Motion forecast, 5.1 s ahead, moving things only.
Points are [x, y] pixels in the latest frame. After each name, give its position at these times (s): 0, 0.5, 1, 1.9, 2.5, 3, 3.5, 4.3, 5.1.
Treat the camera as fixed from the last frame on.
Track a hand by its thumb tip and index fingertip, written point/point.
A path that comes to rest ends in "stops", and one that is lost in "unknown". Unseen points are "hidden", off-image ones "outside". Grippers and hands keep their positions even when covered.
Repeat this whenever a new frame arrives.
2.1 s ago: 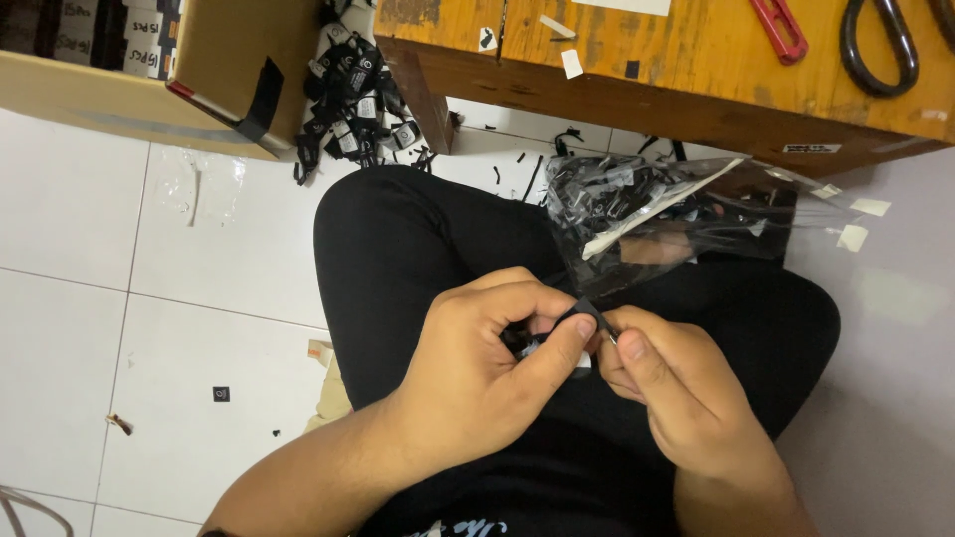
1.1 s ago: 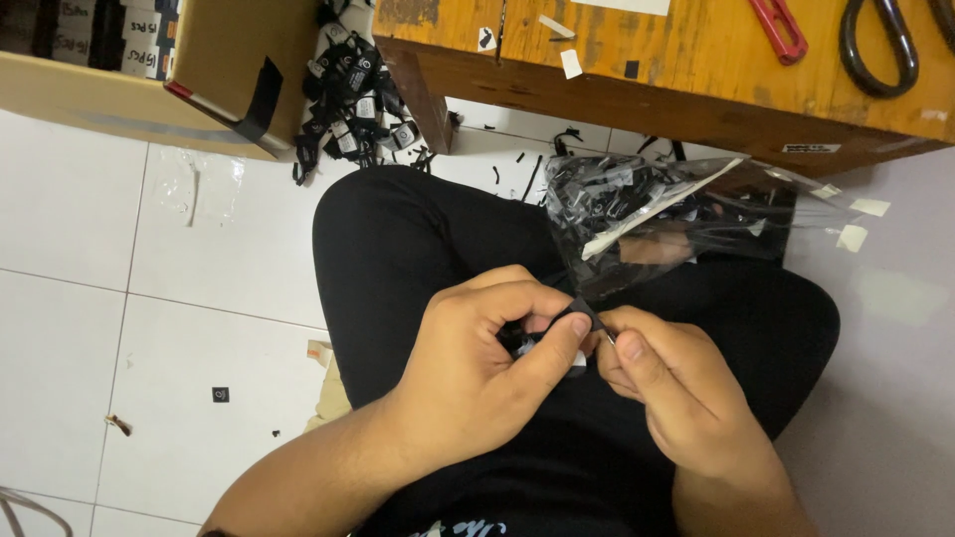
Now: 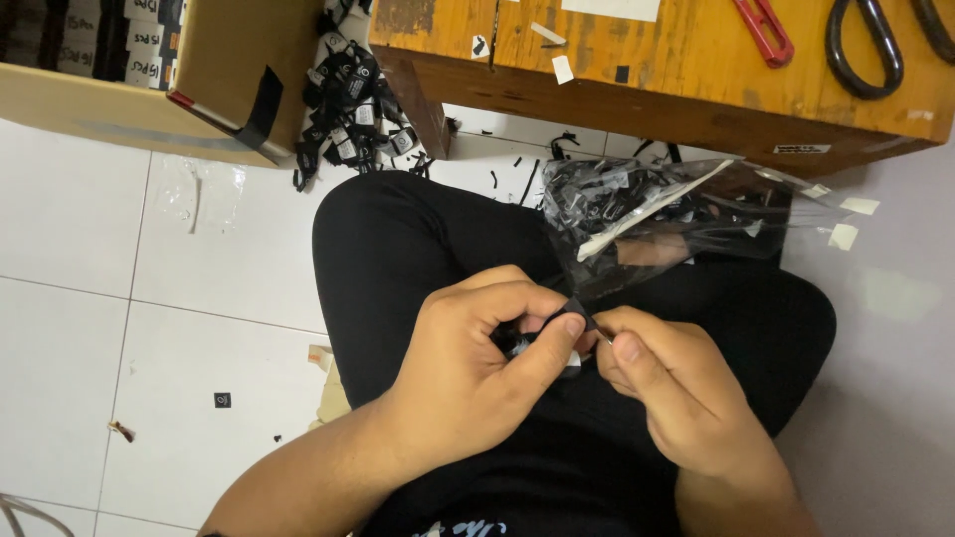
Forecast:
right hand: [624, 339]/[583, 357] [616, 338]/[580, 356] [616, 341]/[577, 348] [613, 342]/[575, 348] [607, 342]/[573, 356] [613, 336]/[577, 352] [608, 342]/[573, 355] [602, 342]/[571, 354] [619, 341]/[574, 339]

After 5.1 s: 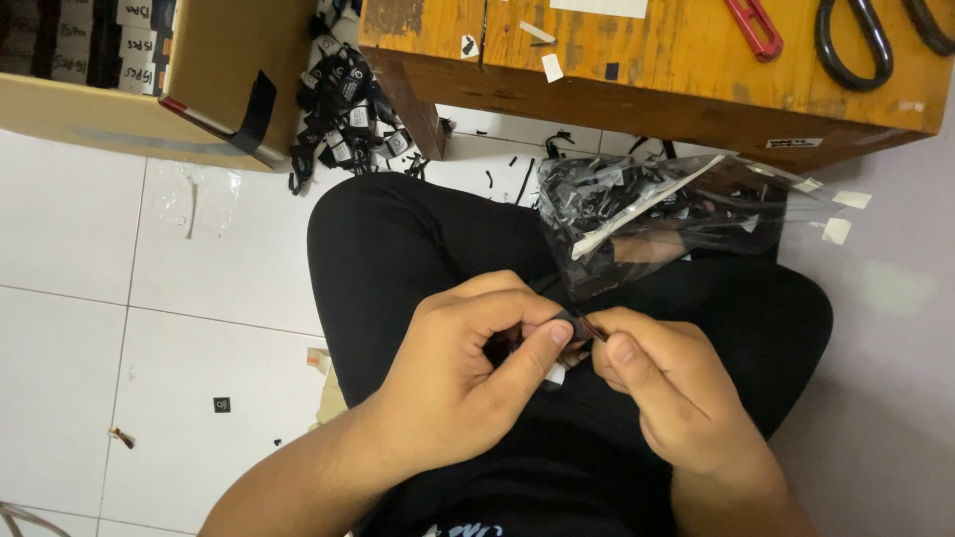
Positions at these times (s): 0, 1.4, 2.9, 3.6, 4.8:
black fabric label with white tag: [555, 340] [558, 335] [529, 349] [571, 353] [626, 265]
black thread snips: [598, 333] [641, 318] [609, 337] [657, 353] [715, 283]
left hand: [559, 336]/[568, 341] [555, 339]/[550, 307] [528, 331]/[530, 314] [572, 342]/[582, 323] [656, 270]/[663, 254]
right hand: [615, 340]/[570, 339] [578, 342]/[591, 310] [573, 348]/[570, 310] [627, 352]/[636, 308] [749, 286]/[672, 275]

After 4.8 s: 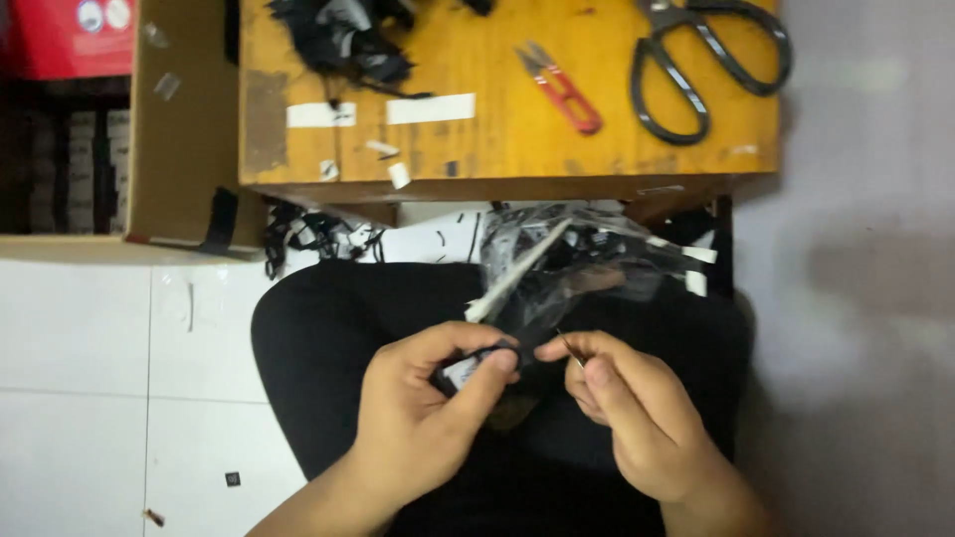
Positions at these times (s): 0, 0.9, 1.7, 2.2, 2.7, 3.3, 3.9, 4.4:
black fabric label with white tag: [477, 365] [427, 383] [406, 393] [402, 397] [399, 396] [399, 398] [391, 404] [388, 406]
black thread snips: [577, 358] [522, 384] [499, 392] [495, 389] stops
left hand: [504, 365]/[510, 350] [458, 387]/[428, 312] [436, 396]/[403, 324] [432, 399]/[399, 324] [427, 401]/[398, 327] [427, 400]/[394, 327] [420, 404]/[387, 325] [417, 405]/[383, 325]
right hand: [598, 362]/[547, 352] [530, 380]/[502, 389] [507, 384]/[480, 399] [502, 389]/[478, 399] stops

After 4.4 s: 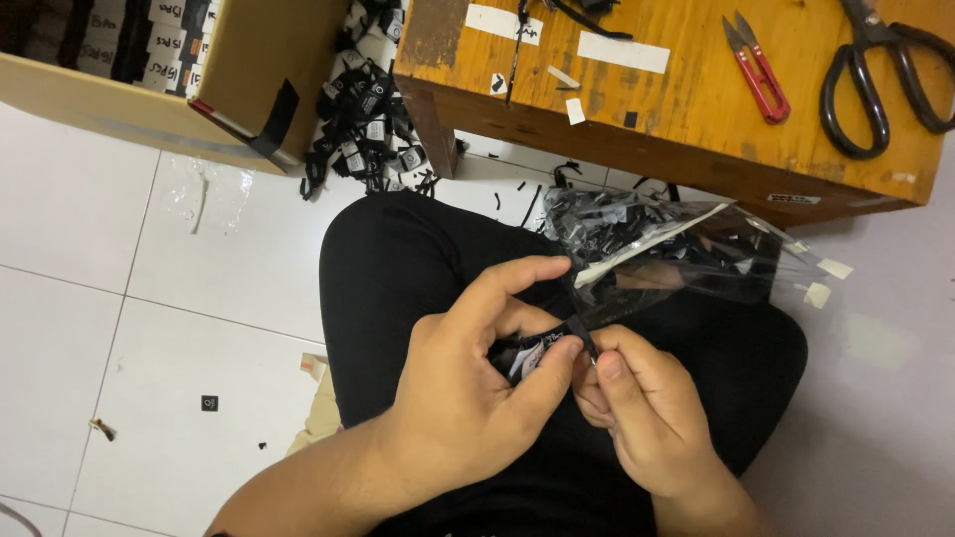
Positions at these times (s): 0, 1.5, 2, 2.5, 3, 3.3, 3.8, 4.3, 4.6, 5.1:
black fabric label with white tag: [539, 351] [539, 352] [567, 351] [593, 336] [563, 359] [558, 349] [557, 344] stops
black thread snips: [592, 358] [616, 345] [638, 358] [662, 361] [668, 348] [660, 330] [625, 375] [613, 364] [609, 362] [605, 358]
left hand: [566, 356]/[560, 261] [574, 359]/[574, 286] [581, 418]/[587, 415] [582, 440]/[582, 390] [588, 374]/[591, 355] [573, 348]/[573, 340] [578, 348]/[591, 338] [574, 342]/[587, 347] stops
right hand: [608, 358]/[570, 370] [634, 341]/[582, 335] [671, 378]/[590, 344] [614, 379]/[612, 360] [615, 369]/[616, 350] [657, 346]/[614, 310] [640, 364]/[584, 364] [628, 361]/[579, 363] [624, 361]/[577, 362] [620, 359]/[576, 362]

